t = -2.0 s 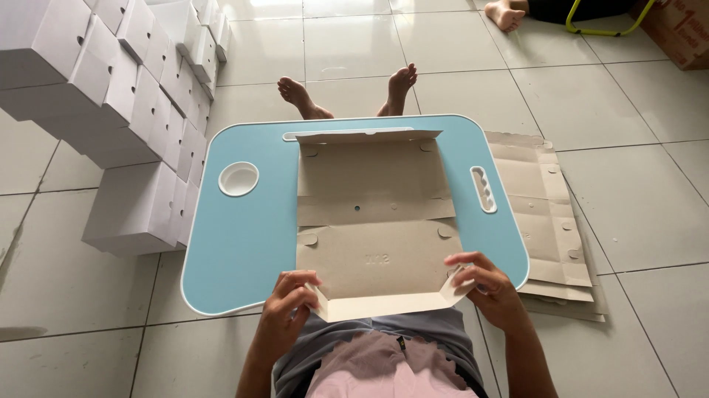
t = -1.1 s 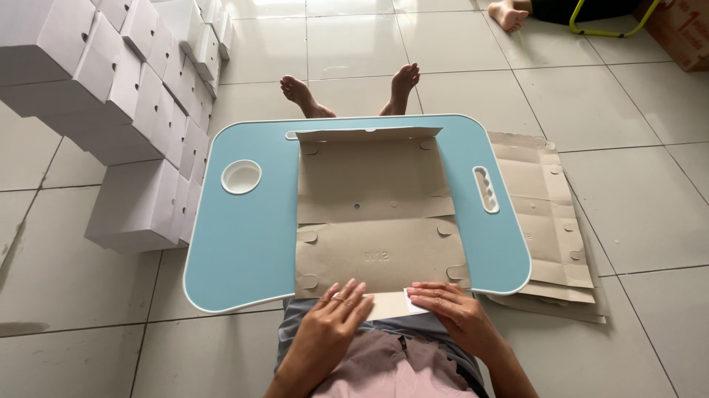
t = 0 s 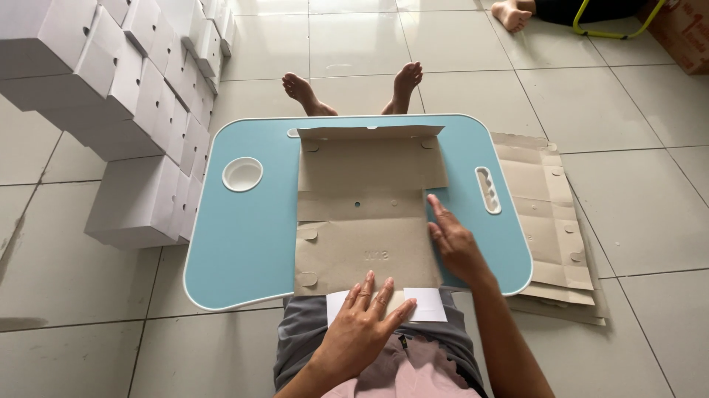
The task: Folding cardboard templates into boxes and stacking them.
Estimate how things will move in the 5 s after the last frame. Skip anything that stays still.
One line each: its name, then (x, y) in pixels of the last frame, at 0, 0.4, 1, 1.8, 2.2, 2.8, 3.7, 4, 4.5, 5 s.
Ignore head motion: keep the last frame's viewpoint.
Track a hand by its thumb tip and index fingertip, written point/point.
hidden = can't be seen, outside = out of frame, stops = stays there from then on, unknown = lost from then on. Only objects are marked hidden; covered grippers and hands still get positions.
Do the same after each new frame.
left hand: (387, 325)/(412, 300) (379, 318)/(398, 286) (290, 238)/(295, 213) (284, 232)/(281, 206) (327, 219)/(325, 194) (391, 239)/(372, 205) (406, 257)/(402, 223) (408, 257)/(403, 223) (336, 179)/(325, 157) (312, 147)/(312, 129)
right hand: (432, 226)/(433, 199) (399, 240)/(409, 210) (398, 243)/(406, 213) (399, 244)/(406, 214) (399, 243)/(406, 213) (399, 243)/(405, 213) (428, 130)/(423, 119) (394, 154)/(393, 140) (385, 163)/(385, 144) (383, 163)/(385, 144)

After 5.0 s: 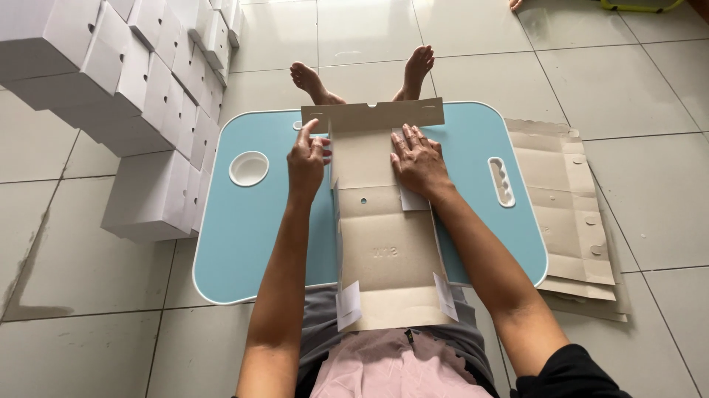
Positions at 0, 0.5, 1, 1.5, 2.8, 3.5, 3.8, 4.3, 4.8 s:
left hand: (317, 140)/(318, 121) (345, 160)/(327, 139) (344, 158)/(325, 116) (350, 154)/(344, 131) (314, 171)/(310, 151) (342, 285)/(320, 240) (384, 283)/(356, 236) (394, 287)/(368, 240) (385, 331)/(362, 272)
right hand: (391, 155)/(393, 136) (403, 143)/(400, 132) (402, 144)/(433, 100) (393, 142)/(399, 123) (403, 132)/(410, 114) (482, 261)/(479, 221) (422, 255)/(436, 213) (401, 265)/(416, 223) (408, 335)/(425, 265)

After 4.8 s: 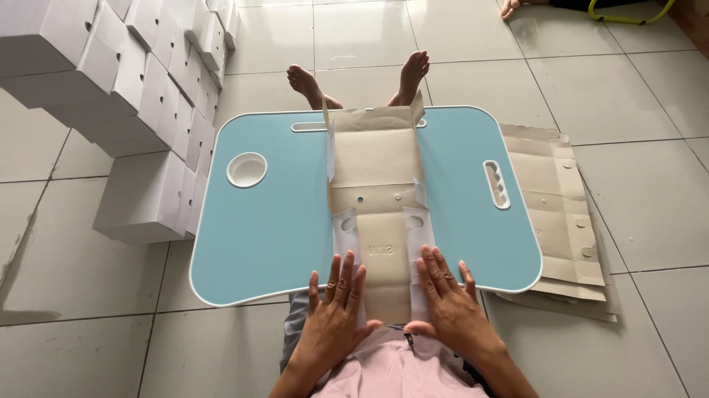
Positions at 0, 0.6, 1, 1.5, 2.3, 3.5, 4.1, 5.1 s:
brown and white cardboard box template: (379, 208) (381, 206) (381, 205) (377, 198) (372, 202) (357, 202) stops
left hand: (381, 326)/(359, 267) (356, 314)/(351, 288) (352, 311)/(355, 298) (341, 285)/(341, 263) (317, 262)/(317, 234) (403, 279)/(406, 259) (404, 291)/(414, 265) (407, 285)/(417, 262)
right hand: (405, 329)/(421, 261) (419, 321)/(447, 275) (425, 313)/(421, 307) (431, 283)/(427, 269) (431, 258)/(441, 273) (418, 267)/(418, 250) (414, 269)/(417, 254) (413, 264)/(416, 250)

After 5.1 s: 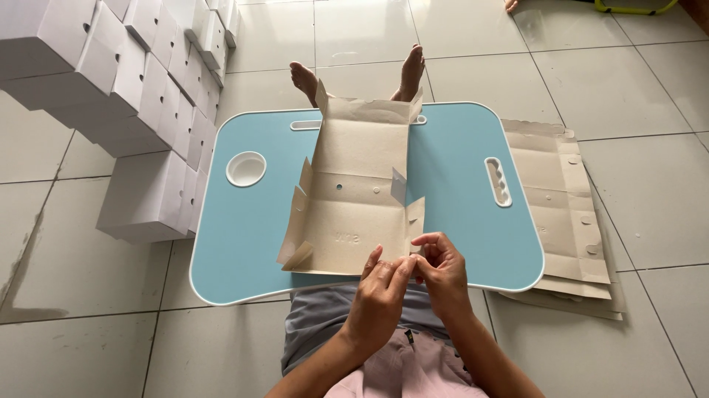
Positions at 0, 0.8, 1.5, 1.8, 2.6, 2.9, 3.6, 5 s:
brown and white cardboard box template: (357, 195) (368, 189) (390, 187) (393, 183) (399, 180) (396, 181) (396, 183) (387, 186)
left hand: (405, 278)/(413, 255) (384, 258)/(392, 240) (365, 261)/(365, 240) (376, 261)/(375, 237) (390, 262)/(386, 237) (390, 263)/(373, 228) (378, 260)/(365, 230) (360, 250)/(349, 218)
right hand: (411, 258)/(413, 243) (433, 246)/(426, 245) (373, 291)/(380, 260) (391, 272)/(394, 254) (409, 266)/(403, 251) (400, 269)/(395, 253) (396, 268)/(392, 253) (378, 276)/(371, 260)

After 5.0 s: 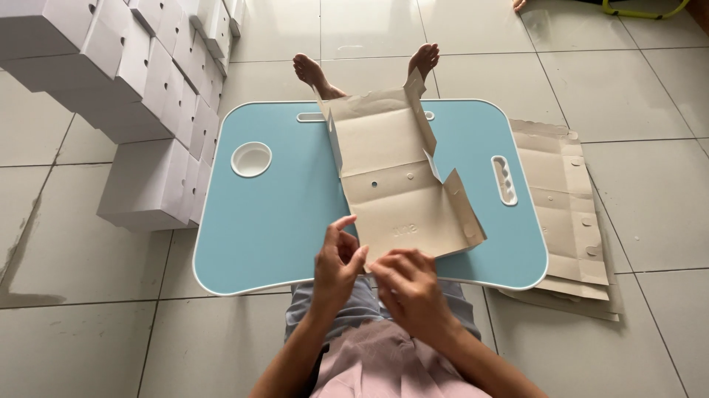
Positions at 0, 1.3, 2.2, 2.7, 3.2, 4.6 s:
brown and white cardboard box template: (393, 185) (368, 174) (374, 173) (371, 175) (376, 174) (379, 182)
left hand: (364, 249)/(353, 217) (407, 180)/(412, 171) (423, 185)/(431, 169) (428, 192)/(432, 175) (302, 180)/(302, 171) (336, 219)/(342, 209)
right hand: (382, 277)/(375, 260) (433, 176)/(430, 180) (434, 172)/(436, 184) (433, 170)/(429, 171) (430, 174)/(434, 167) (349, 201)/(350, 198)

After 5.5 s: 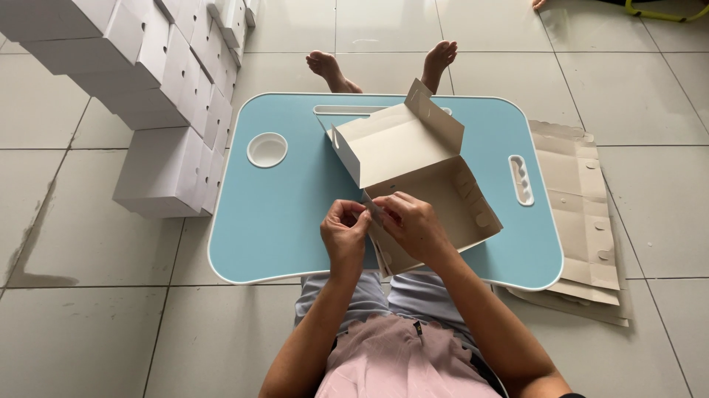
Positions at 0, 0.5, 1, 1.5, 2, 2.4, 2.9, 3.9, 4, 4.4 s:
brown and white cardboard box template: (410, 181) (409, 182) (410, 181) (410, 183) (404, 186) (400, 183) (401, 182) (403, 172) stops
left hand: (370, 214)/(366, 212) (371, 215)/(366, 213) (370, 213)/(363, 208) (360, 201)/(344, 193) (333, 185)/(325, 179) (339, 154)/(348, 157) (355, 146)/(357, 141) (444, 177)/(447, 142) (502, 183)/(509, 135) (474, 125)/(496, 96)
right hand: (382, 216)/(372, 203) (383, 216)/(377, 209) (378, 220)/(374, 211) (377, 220)/(369, 212) (452, 153)/(442, 137) (459, 133)/(443, 139) (454, 141)/(451, 145) (436, 177)/(476, 133) (437, 188)/(466, 143) (435, 175)/(475, 129)

